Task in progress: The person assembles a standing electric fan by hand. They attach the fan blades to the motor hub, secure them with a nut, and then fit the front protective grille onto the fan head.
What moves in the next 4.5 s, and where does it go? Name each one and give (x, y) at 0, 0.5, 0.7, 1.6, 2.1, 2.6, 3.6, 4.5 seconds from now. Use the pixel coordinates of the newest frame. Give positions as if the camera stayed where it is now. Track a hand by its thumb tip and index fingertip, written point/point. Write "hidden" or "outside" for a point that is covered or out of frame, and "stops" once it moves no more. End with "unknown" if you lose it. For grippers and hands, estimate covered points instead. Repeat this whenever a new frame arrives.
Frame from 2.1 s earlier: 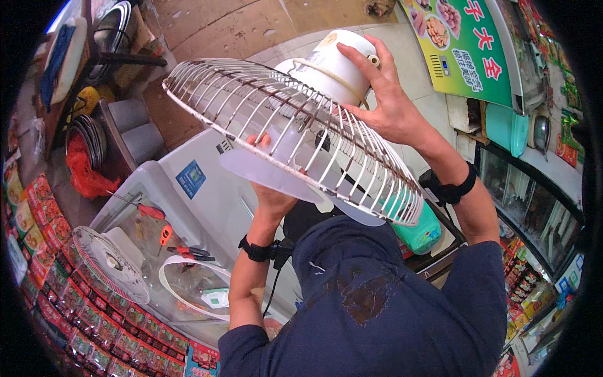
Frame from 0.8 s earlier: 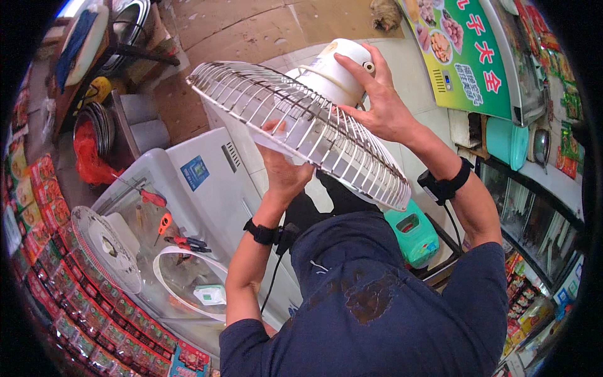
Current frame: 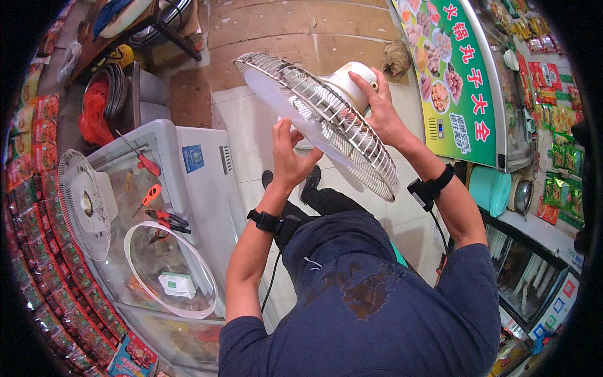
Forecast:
left hand: (322, 144)/(292, 115) (319, 144)/(298, 119) (321, 151)/(294, 117) (309, 139)/(292, 124) (311, 151)/(307, 135) (308, 146)/(286, 125) (317, 143)/(296, 119) (314, 141)/(287, 118)

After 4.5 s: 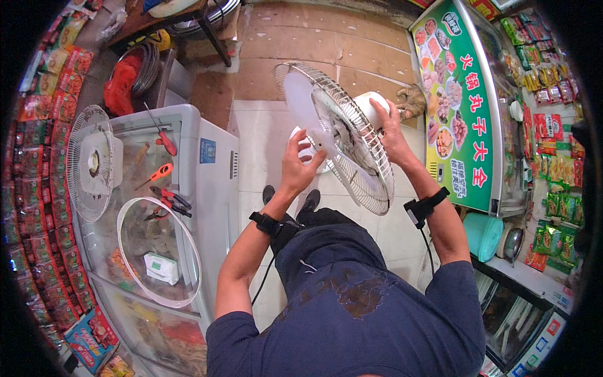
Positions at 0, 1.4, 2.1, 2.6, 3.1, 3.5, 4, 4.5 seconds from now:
round white front fan grille: (92, 162) (92, 162) (92, 162) (92, 162) (92, 162) (92, 162) (114, 126) (219, 166)
left hand: (326, 154)/(306, 130) (269, 173)/(264, 164) (231, 170)/(228, 165) (233, 161)/(228, 153) (110, 176)/(130, 170) (114, 169)/(120, 161) (166, 171)/(166, 158) (249, 236)/(243, 220)
right hand: (358, 134)/(371, 101) (375, 135)/(380, 112) (364, 175)/(378, 121) (356, 170)/(372, 119) (365, 180)/(393, 132) (360, 171)/(394, 131) (351, 172)/(376, 131) (289, 199)/(286, 180)

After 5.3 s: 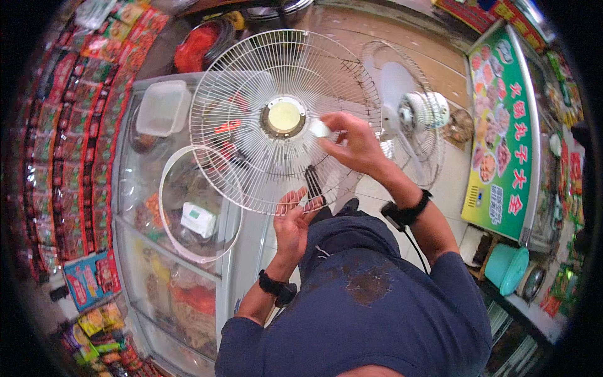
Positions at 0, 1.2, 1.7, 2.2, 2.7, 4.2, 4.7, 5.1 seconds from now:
round white front fan grille: (284, 117) (206, 152) (203, 176) stops
small white blade nut: (319, 128) (340, 162) (339, 171) (354, 163) (369, 161) (373, 125) (376, 124) (377, 122)
left hand: (299, 208)/(295, 192) (249, 192)/(247, 184) (241, 199)/(243, 191) (258, 189)/(264, 184) (356, 155)/(368, 148) (370, 127)/(374, 120) (375, 120)/(378, 121) (379, 120)/(379, 121)
right hand: (322, 141)/(326, 128) (340, 172)/(337, 150) (337, 184)/(334, 161) (351, 179)/(352, 150) (365, 170)/(369, 152) (379, 154)/(397, 139) (383, 135)/(397, 125) (382, 136)/(396, 124)

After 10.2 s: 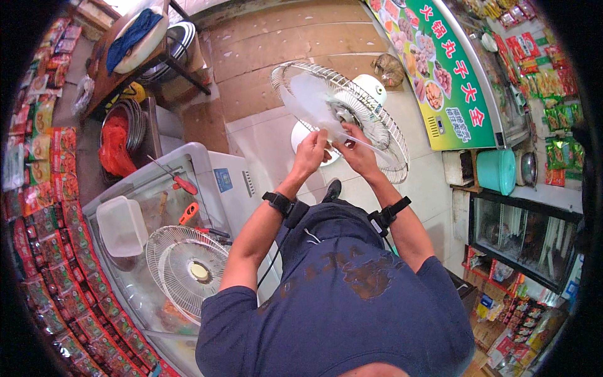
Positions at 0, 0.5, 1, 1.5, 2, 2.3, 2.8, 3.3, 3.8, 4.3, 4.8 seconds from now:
left hand: (326, 132)/(326, 137) (335, 140)/(327, 136) (335, 135)/(333, 138) (330, 131)/(339, 143) (336, 138)/(327, 138) (331, 132)/(335, 147) (334, 138)/(327, 139) (334, 138)/(328, 139) (332, 136)/(329, 137) (327, 130)/(340, 147) (328, 133)/(333, 141)

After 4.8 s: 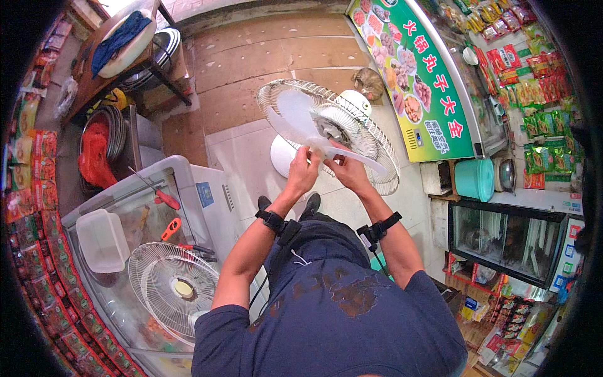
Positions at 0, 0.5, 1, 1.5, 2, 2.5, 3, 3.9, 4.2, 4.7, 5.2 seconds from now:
round white front fan grille: (183, 288) (183, 288) (183, 288) (183, 288) (183, 288) (183, 288) (183, 288) (183, 288) (183, 289) (218, 364) (241, 370)
left hand: (314, 148)/(317, 156) (319, 154)/(310, 153) (316, 148)/(314, 154) (311, 144)/(320, 162) (305, 143)/(316, 159) (294, 162)/(303, 171) (274, 185)/(282, 191) (221, 293)/(231, 281) (218, 287)/(215, 278) (236, 340)/(228, 334) (236, 351)/(233, 347)
right hand: (325, 161)/(328, 141) (324, 161)/(328, 140) (325, 161)/(329, 142) (326, 162)/(329, 141) (319, 161)/(326, 140) (323, 167)/(330, 145) (327, 182)/(334, 157) (341, 211)/(348, 177) (343, 212)/(349, 179) (342, 214)/(344, 180) (344, 212)/(344, 179)

